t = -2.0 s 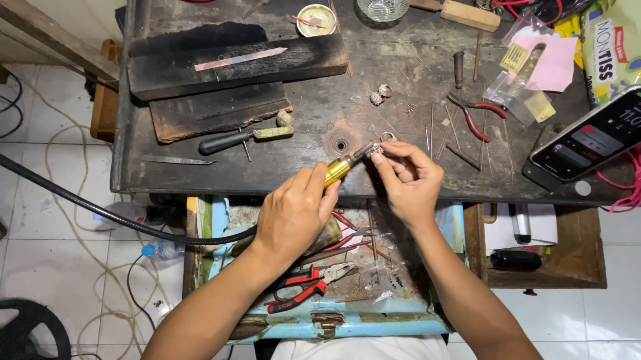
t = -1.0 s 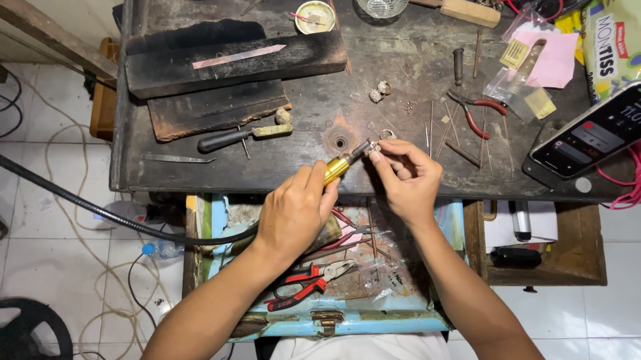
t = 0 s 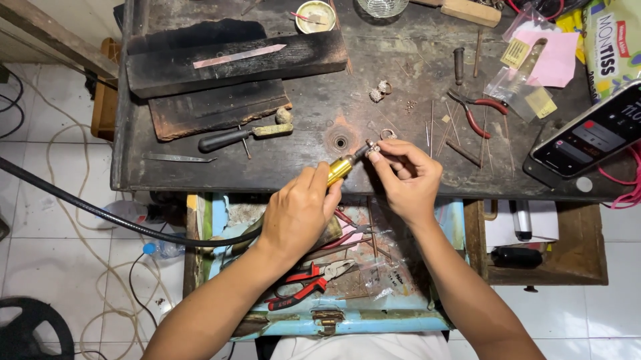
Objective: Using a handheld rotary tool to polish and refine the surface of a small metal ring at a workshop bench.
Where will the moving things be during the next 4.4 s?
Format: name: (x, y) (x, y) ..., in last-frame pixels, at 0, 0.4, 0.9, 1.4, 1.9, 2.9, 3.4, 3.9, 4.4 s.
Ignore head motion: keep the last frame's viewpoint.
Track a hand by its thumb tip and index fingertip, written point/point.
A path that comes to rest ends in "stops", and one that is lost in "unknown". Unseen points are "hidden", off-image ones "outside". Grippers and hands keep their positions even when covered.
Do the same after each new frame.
gold rotary tool handpiece with black flexible shaft: (339, 169) (337, 168) (337, 169) (338, 171) (337, 168) (337, 169) (335, 168) (322, 167) (330, 170)
left hand: (339, 186)/(327, 166) (336, 183)/(324, 165) (337, 184)/(325, 166) (339, 186)/(327, 168) (336, 183)/(324, 165) (338, 184)/(323, 170) (337, 183)/(323, 169) (324, 179)/(311, 168) (332, 185)/(319, 171)
right hand: (373, 154)/(380, 146) (372, 154)/(380, 145) (373, 154)/(379, 147) (375, 154)/(381, 147) (373, 153)/(381, 147) (371, 154)/(379, 147) (370, 155)/(378, 149) (378, 151)/(388, 136) (380, 148)/(401, 126)

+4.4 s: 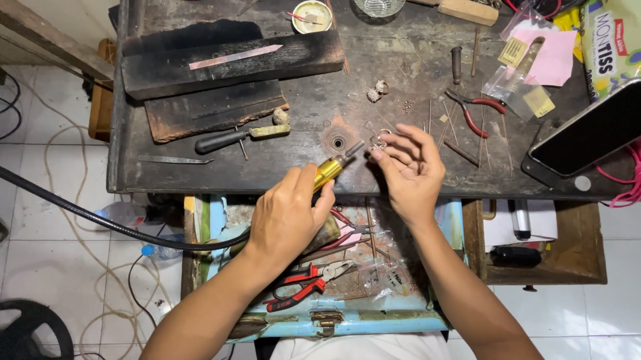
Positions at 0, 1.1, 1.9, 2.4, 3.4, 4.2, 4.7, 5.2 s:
right hand: (377, 149)/(398, 127) (367, 151)/(376, 153) stops

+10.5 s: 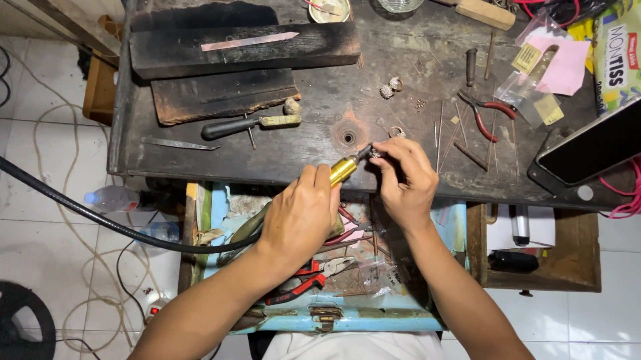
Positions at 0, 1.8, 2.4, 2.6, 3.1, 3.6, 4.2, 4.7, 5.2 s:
gold rotary tool handpiece with black flexible shaft: (342, 170) (306, 154) (315, 152) (314, 158) (336, 163) (335, 165) (335, 167) (324, 163) (327, 164)
small ornate metal ring: (375, 153) hidden hidden hidden (389, 140) (371, 151) (371, 151) (380, 144) (380, 142)
left hand: (338, 188)/(326, 174) (308, 167)/(299, 155) (316, 165)/(308, 154) (314, 172)/(308, 163) (331, 182)/(325, 158) (331, 184)/(323, 163) (331, 184)/(322, 165) (321, 181)/(310, 162) (324, 181)/(315, 162)

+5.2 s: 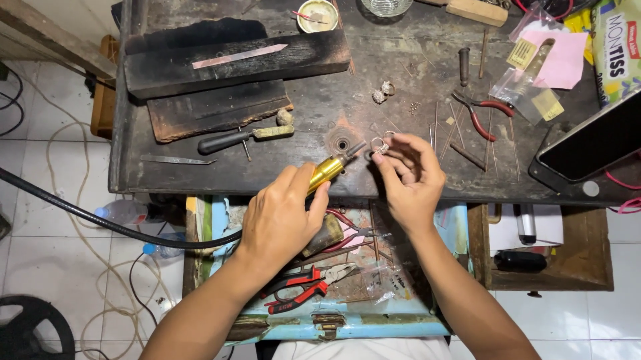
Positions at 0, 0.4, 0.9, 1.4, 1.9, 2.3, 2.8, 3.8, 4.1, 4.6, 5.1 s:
gold rotary tool handpiece with black flexible shaft: (327, 170) (330, 172) (337, 173) (336, 173) (336, 174) (335, 173) (333, 174) (338, 174) (337, 173) (338, 174) (293, 149)
left hand: (324, 187)/(314, 169) (329, 189)/(318, 171) (334, 190)/(324, 174) (335, 189)/(323, 172) (335, 192)/(323, 174) (333, 191)/(321, 174) (332, 191)/(320, 173) (336, 190)/(324, 170) (337, 188)/(325, 170) (338, 188)/(326, 173) (295, 161)/(287, 151)
right hand: (380, 154)/(395, 139) (378, 153)/(388, 141) (373, 156)/(382, 150) (370, 156)/(379, 151) (372, 155)/(379, 149) (370, 155)/(379, 149) (383, 152)/(390, 144) (372, 157)/(382, 154) (374, 155)/(381, 153) (371, 156)/(380, 155) (388, 149)/(397, 141)

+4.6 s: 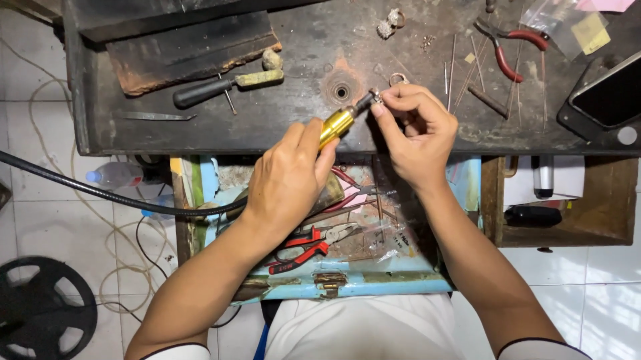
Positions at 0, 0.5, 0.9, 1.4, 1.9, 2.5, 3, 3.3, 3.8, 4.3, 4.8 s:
gold rotary tool handpiece with black flexible shaft: (335, 126) (280, 97) (276, 93) (315, 118) (330, 125) (337, 126) stops
small ornate metal ring: (377, 98) (396, 84) (396, 85) (399, 83) (399, 84) (393, 94) (388, 95) stops
left hand: (335, 143)/(322, 126) (283, 112)/(273, 99) (278, 108)/(268, 99) (315, 133)/(303, 118) (327, 145)/(318, 121) (333, 146)/(324, 120) stops
right hand: (374, 103)/(385, 101) (394, 94)/(405, 82) (397, 92)/(409, 78) (402, 93)/(413, 77) (402, 93)/(415, 80) (396, 99)/(408, 88) (391, 101)/(399, 88) (392, 100)/(400, 87) (390, 100)/(398, 88) stops

